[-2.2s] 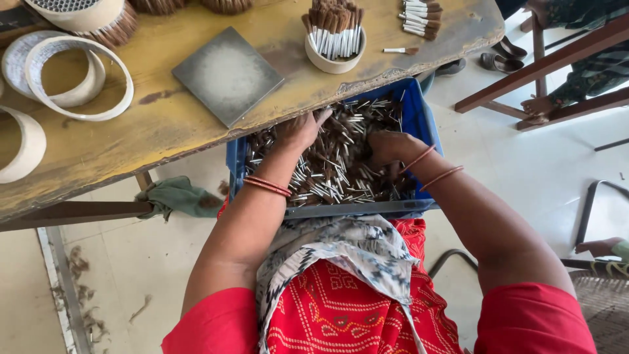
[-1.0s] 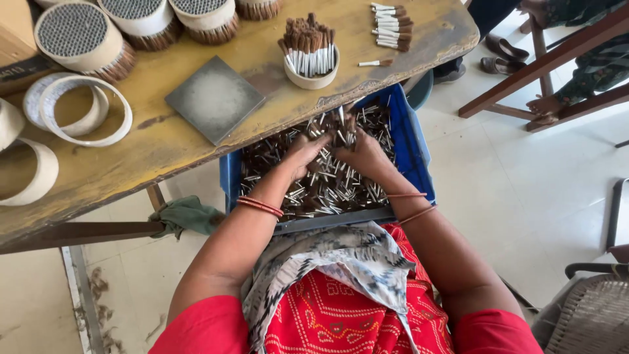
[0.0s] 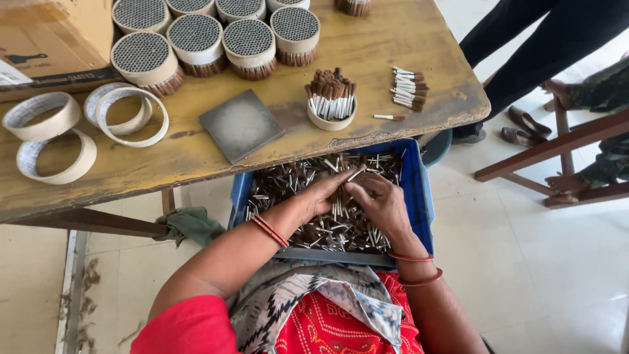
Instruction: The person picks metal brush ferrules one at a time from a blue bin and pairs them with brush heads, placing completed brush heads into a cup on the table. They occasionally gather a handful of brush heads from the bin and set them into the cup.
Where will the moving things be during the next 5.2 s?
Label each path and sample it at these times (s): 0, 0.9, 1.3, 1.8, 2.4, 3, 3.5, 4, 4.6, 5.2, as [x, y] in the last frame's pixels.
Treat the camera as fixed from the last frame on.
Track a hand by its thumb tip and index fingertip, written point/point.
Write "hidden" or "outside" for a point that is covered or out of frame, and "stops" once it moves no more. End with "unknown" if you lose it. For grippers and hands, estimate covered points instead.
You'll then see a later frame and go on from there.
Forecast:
bunch of brush heads: [344, 189] [351, 179] [343, 189] [343, 178] [354, 176] [351, 173] [343, 180] [342, 181] [335, 175] [347, 170]
left hand: [356, 169]/[355, 180] [358, 196]/[349, 166] [346, 161]/[357, 176] [353, 194]/[346, 176] [362, 201]/[356, 166] [361, 190]/[354, 166] [350, 161]/[356, 170] [356, 195]/[360, 180] [339, 158]/[341, 160] [360, 185]/[354, 169]
right hand: [346, 192]/[353, 179] [353, 186]/[364, 161] [364, 179]/[360, 171] [345, 188]/[341, 181] [353, 178]/[360, 158] [359, 173]/[362, 167] [362, 181]/[360, 173] [332, 201]/[345, 158] [337, 200]/[334, 187] [352, 182]/[358, 164]

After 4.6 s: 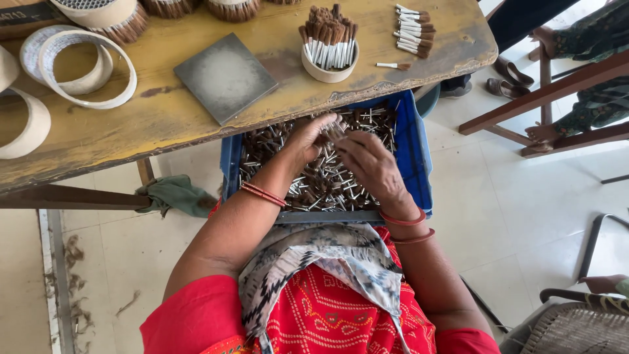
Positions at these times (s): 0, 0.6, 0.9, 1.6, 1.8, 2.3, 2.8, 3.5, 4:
bunch of brush heads: [331, 133] [345, 127] [348, 130] [348, 127] [344, 135] [345, 145] [348, 131] [342, 142] [336, 125]
left hand: [335, 114]/[336, 116] [358, 144]/[351, 126] [355, 120]/[357, 114] [354, 137]/[349, 133] [356, 137]/[355, 124] [357, 160]/[365, 141] [352, 148]/[357, 136] [357, 151]/[364, 140] [346, 117]/[348, 116]
right hand: [337, 159]/[333, 146] [352, 139]/[359, 119] [373, 132]/[373, 123] [354, 143]/[348, 126] [366, 143]/[358, 131] [341, 161]/[344, 116] [348, 139]/[351, 119] [330, 165]/[343, 117] [339, 157]/[328, 145]

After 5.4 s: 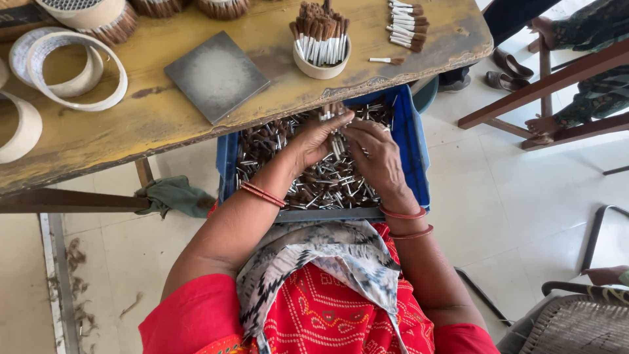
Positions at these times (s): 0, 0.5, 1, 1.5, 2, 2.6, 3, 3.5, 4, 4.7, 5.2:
left hand: [348, 115]/[349, 113] [348, 113]/[352, 117] [355, 155]/[363, 132] [351, 144]/[351, 126] [352, 120]/[357, 120] [351, 142]/[354, 127] [345, 140]/[339, 128] [348, 137]/[354, 119] [354, 131]/[352, 118] [359, 132]/[364, 118] [341, 116]/[347, 115]
right hand: [354, 138]/[350, 125] [359, 143]/[353, 131] [331, 162]/[340, 110] [347, 139]/[349, 117] [372, 129]/[369, 120] [326, 163]/[331, 120] [341, 143]/[339, 132] [343, 141]/[342, 129] [354, 137]/[355, 128] [377, 124]/[370, 122] [335, 155]/[325, 146]

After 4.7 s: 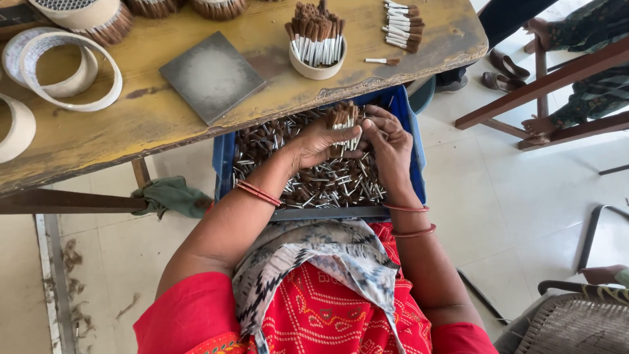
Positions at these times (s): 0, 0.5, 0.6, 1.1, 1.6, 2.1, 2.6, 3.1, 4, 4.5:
bunch of brush heads: [344, 126] [334, 125] [334, 123] [345, 133] [342, 134] [349, 131] [353, 134] [360, 141] [338, 124] [336, 123]
left hand: [357, 131]/[363, 118] [339, 115]/[345, 114] [337, 116]/[344, 118] [354, 149]/[365, 122] [355, 150]/[361, 133] [357, 149]/[356, 128] [362, 153]/[361, 107] [372, 157]/[377, 106] [356, 127]/[352, 112] [348, 120]/[348, 106]
right hand: [375, 123]/[369, 121] [333, 154]/[324, 145] [333, 154]/[328, 147] [331, 159]/[362, 102] [332, 160]/[341, 107] [365, 125]/[366, 119] [353, 133]/[356, 117] [368, 123]/[366, 120] [354, 128]/[360, 121] [360, 128]/[364, 119]

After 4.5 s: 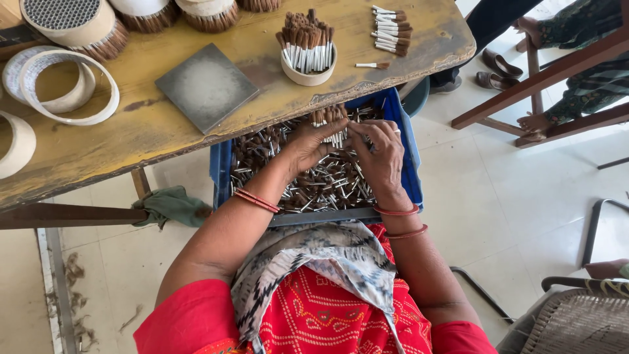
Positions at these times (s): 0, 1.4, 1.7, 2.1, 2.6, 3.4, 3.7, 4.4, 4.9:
bunch of brush heads: [331, 126] [343, 135] [343, 134] [339, 128] [338, 137] [345, 134] [347, 115] [283, 18] [279, 40]
left hand: [342, 123]/[343, 109] [350, 153]/[346, 104] [353, 148]/[349, 107] [354, 142]/[350, 119] [350, 159]/[353, 135] [353, 151]/[343, 114] [350, 144]/[349, 71] [299, 70]/outside [294, 68]/outside
right hand: [354, 131]/[358, 121] [346, 134]/[348, 122] [355, 127]/[353, 120] [370, 120]/[368, 116] [323, 166]/[333, 114] [335, 157]/[347, 120] [333, 143]/[344, 104] outside [271, 47]/[271, 36]

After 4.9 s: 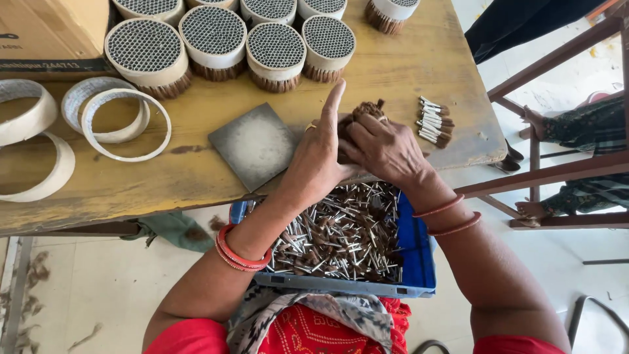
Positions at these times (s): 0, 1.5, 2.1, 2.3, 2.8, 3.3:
bunch of brush heads: hidden [389, 217] [365, 215] [380, 215] [361, 224] [363, 222]
left hand: [366, 169]/[336, 82] [371, 240]/[366, 220] [370, 204]/[369, 202] [374, 228]/[370, 199] [369, 207]/[365, 202] [353, 236]/[353, 216]
right hand: [345, 144]/[347, 135] [401, 233]/[424, 206] [368, 238]/[373, 223] [378, 237]/[401, 202] [375, 237]/[377, 226] [366, 238]/[377, 211]

